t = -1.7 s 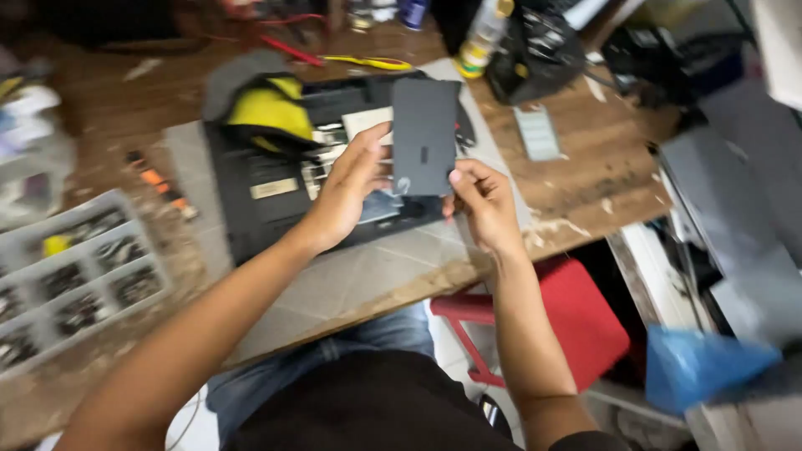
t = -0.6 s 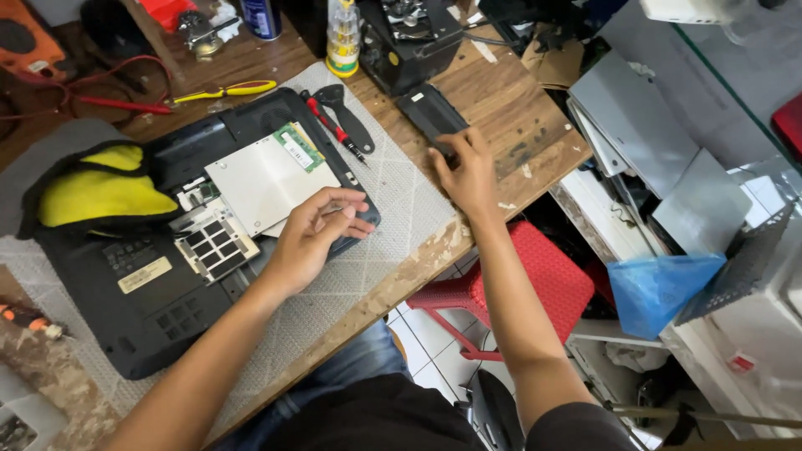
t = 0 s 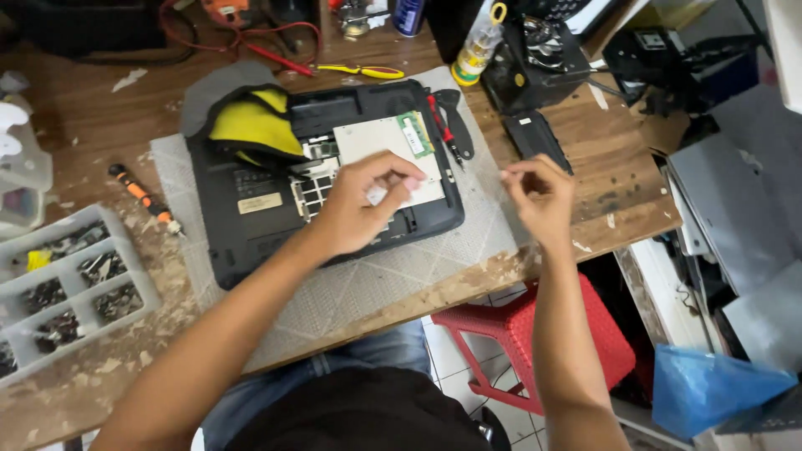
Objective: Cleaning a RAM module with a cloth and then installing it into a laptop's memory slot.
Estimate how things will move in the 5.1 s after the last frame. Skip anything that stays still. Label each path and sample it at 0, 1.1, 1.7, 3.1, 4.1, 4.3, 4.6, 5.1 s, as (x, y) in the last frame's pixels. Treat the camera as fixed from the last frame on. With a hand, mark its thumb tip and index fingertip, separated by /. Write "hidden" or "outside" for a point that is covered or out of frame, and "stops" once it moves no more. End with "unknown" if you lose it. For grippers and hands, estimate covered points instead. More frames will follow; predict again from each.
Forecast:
green RAM module: (415, 134) (261, 150) (287, 162) (239, 182) (274, 197) (274, 197) (276, 197) (266, 192)
left hand: (413, 183)/(424, 175) (273, 152)/(274, 141) (292, 159)/(300, 169) (225, 176)/(224, 165) (260, 189)/(257, 171) (259, 190)/(258, 170) (262, 191)/(256, 170) (250, 185)/(241, 169)
right hand: (501, 172)/(504, 169) (290, 158)/(281, 155) (312, 164)/(303, 171) (296, 146)/(293, 152) (280, 172)/(270, 177) (287, 169)/(277, 173) (285, 178)/(280, 176) (276, 159)/(269, 162)

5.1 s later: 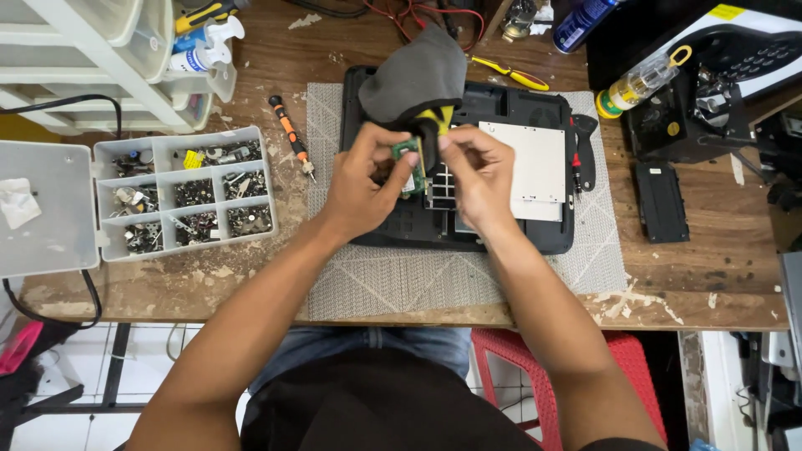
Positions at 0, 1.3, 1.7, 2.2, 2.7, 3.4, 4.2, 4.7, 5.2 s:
green RAM module: (409, 164) (406, 156) (402, 151) (394, 146) (394, 145) (396, 145) (402, 148) stops
left hand: (412, 155)/(410, 138) (418, 160)/(403, 138) (412, 154)/(395, 132) (406, 147)/(386, 129) (405, 143)/(383, 129) (408, 146)/(388, 131) (410, 151)/(397, 127) stops
right hand: (440, 137)/(434, 138) (422, 157)/(422, 156) (429, 154)/(425, 157) (424, 154)/(423, 156) (425, 151)/(422, 153) (430, 150)/(421, 154) (430, 148)/(421, 154) (433, 144)/(422, 151) (433, 147)/(423, 147)

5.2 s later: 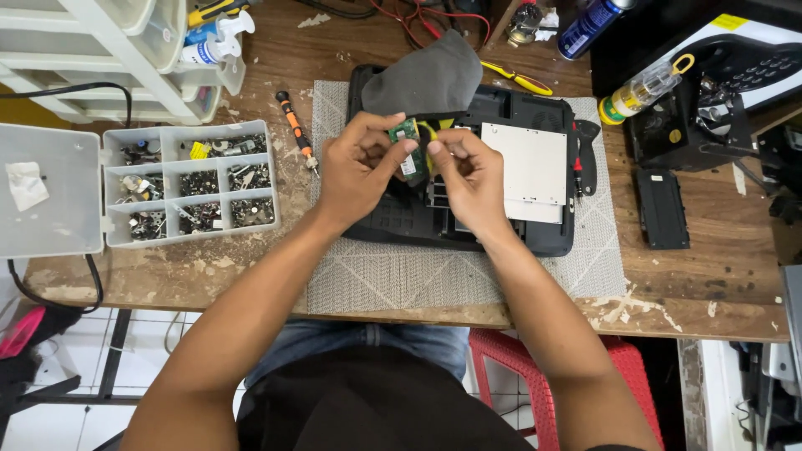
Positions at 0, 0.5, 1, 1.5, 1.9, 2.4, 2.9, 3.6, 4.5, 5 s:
green RAM module: (406, 145) (411, 154) (415, 162) (419, 165) (416, 168) (395, 142) (375, 137) (375, 140) (405, 150) (419, 144)
grey and yellow cloth: (424, 84) (424, 84) (425, 85) (425, 86) (426, 86) (438, 96) (410, 79) outside (368, 20) (368, 20)
silver optical drive: (530, 167) (530, 167) (530, 167) (530, 167) (530, 167) (530, 167) (530, 167) (530, 167) (530, 167) (553, 144)
metal hard drive caddy: (437, 193) (437, 193) (437, 193) (437, 193) (437, 193) (437, 193) (437, 193) (437, 193) (437, 193) (463, 174)
left hand: (409, 144)/(402, 120) (411, 149)/(406, 124) (422, 155)/(420, 129) (424, 159)/(421, 134) (421, 162)/(422, 140) (397, 133)/(392, 112) (377, 129)/(371, 112) (382, 132)/(376, 115) (417, 154)/(413, 126) (420, 162)/(455, 152)
right hand: (436, 145)/(426, 144) (435, 142)/(429, 144) (434, 141)/(428, 143) (436, 139)/(433, 136) (435, 141)/(432, 138) (487, 116)/(492, 103) (407, 131)/(411, 83) (417, 44)/outside (491, 230)/(481, 130) (492, 179)/(485, 123)

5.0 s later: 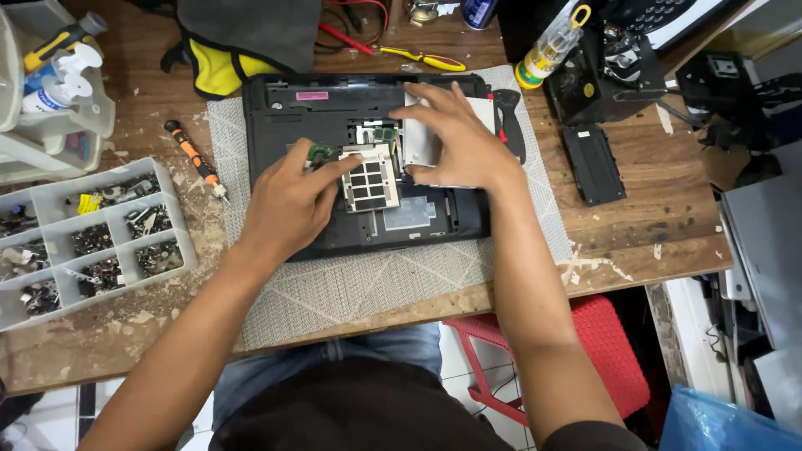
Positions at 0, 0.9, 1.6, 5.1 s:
green RAM module: (321, 155) hidden (291, 158) (291, 158)
yellow-handled brush: (424, 58) (424, 58) (404, 52) (359, 155)
silver optical drive: (449, 132) (452, 131) (431, 121) (431, 121)
metal hard drive caddy: (370, 179) (364, 155) (351, 154) (351, 154)
left hand: (328, 173)/(359, 157) (389, 200)/(362, 119) (324, 140)/(321, 91) (155, 103)/(146, 70)
right hand: (411, 174)/(389, 119) (403, 135)/(399, 113) (410, 57)/(409, 44) (361, 99)/(360, 59)

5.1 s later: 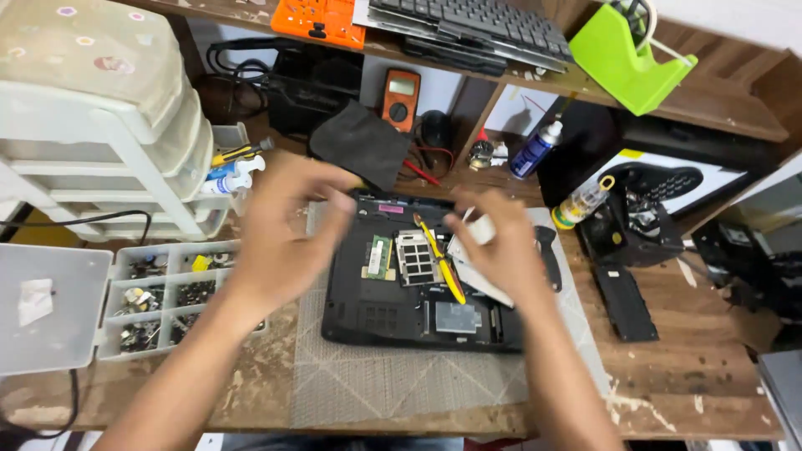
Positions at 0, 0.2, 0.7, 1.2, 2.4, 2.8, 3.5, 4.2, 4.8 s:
green RAM module: (378, 257) (378, 257) (379, 246) (398, 242) (412, 256) (417, 263) (415, 258) (414, 267) (414, 265)
yellow-handled brush: (440, 259) (431, 239) (438, 232) (446, 248) (456, 251) (445, 254) (452, 249) (447, 256) (444, 256)
left hand: (329, 204)/(338, 186) (379, 276)/(382, 212) (384, 276)/(379, 227) (414, 269)/(400, 214) (409, 262)/(400, 256) (415, 265)/(403, 259) (413, 263)/(402, 259) (414, 262)/(398, 262) (414, 262)/(405, 256)
right hand: (450, 219)/(454, 193) (426, 245)/(431, 233) (437, 240)/(436, 228) (436, 245)/(434, 243) (438, 241)/(449, 258) (427, 246)/(442, 264) (434, 239)/(447, 259) (428, 248)/(446, 266) (430, 247)/(438, 263)

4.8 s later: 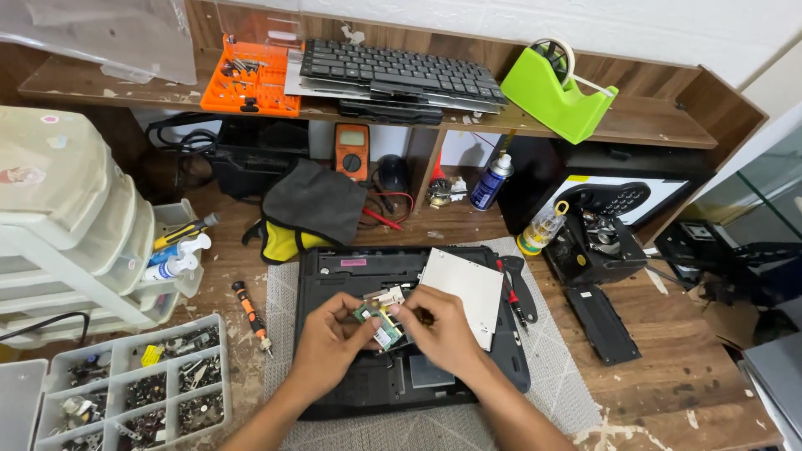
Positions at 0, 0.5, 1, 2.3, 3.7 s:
green RAM module: (378, 326) (372, 320) (363, 316) (361, 311) (350, 304)
yellow-handled brush: (409, 312) (401, 293) (388, 302) (396, 296) (372, 289)
left hand: (380, 321)/(370, 316) (376, 317)/(372, 309) (366, 310)/(365, 289) (360, 307)/(361, 286) (344, 307)/(343, 279)
right hand: (393, 305)/(404, 319) (400, 299)/(398, 292) (389, 310)/(378, 302) (395, 302)/(390, 294) (382, 301)/(373, 289)

